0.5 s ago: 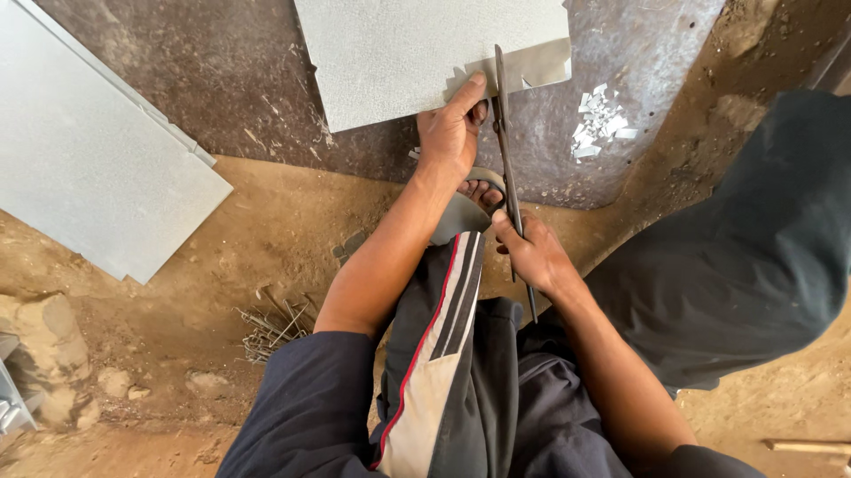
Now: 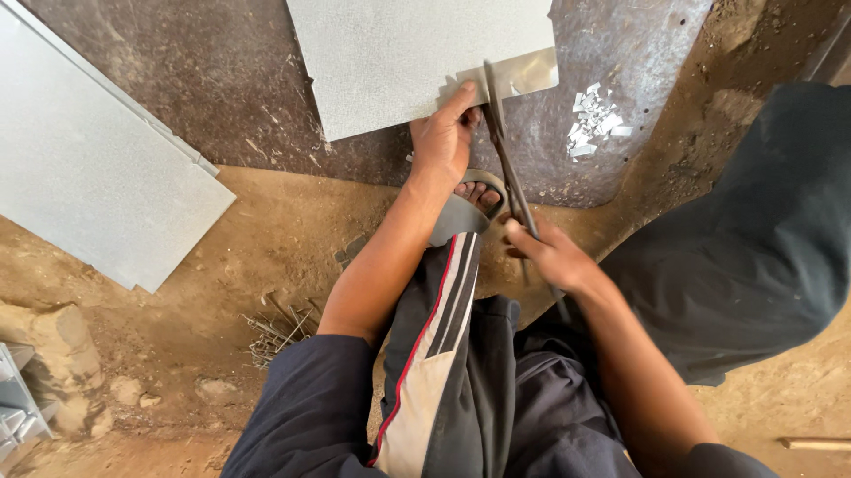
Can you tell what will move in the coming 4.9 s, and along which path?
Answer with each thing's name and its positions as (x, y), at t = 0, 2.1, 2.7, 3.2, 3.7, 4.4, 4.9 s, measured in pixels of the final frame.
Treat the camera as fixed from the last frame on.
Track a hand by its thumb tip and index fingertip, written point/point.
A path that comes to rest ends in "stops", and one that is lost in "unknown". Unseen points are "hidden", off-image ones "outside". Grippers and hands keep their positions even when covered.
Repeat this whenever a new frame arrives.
notched galvanized metal sheet: (418, 56) (462, 22) (462, 22) (462, 22) outside outside (387, 0)
long dark tin snips: (508, 167) (523, 183) (523, 183) (523, 183) (523, 183) (523, 183) (508, 160)
small notched metal template: (508, 77) (455, 161) (455, 161) (455, 161) hidden hidden (433, 150)

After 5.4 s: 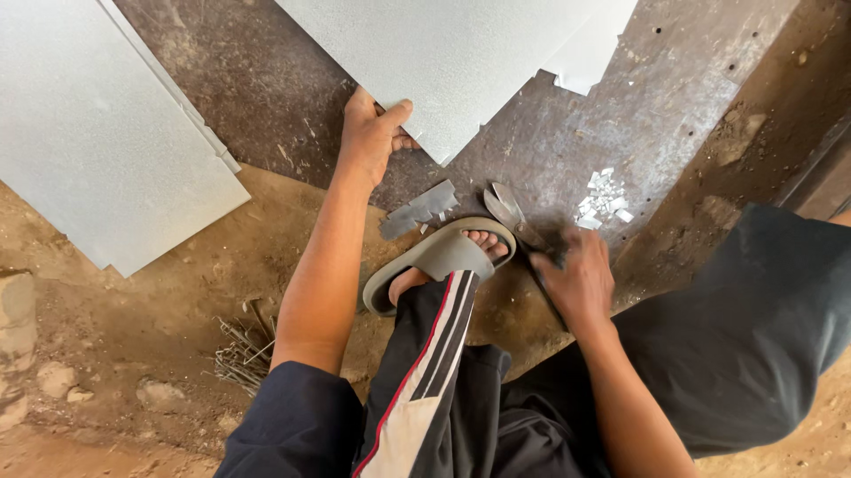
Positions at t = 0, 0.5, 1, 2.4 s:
notched galvanized metal sheet: (436, 53) (437, 45) (432, 66) (441, 89)
long dark tin snips: (528, 235) (521, 241) (551, 222) (524, 182)
left hand: (406, 101)/(400, 81) (404, 99)/(351, 68) (402, 101)/(366, 81) (400, 110)/(388, 113)
right hand: (533, 254)/(559, 238) (542, 288)/(559, 288) (573, 273)/(590, 283) (544, 198)/(549, 202)

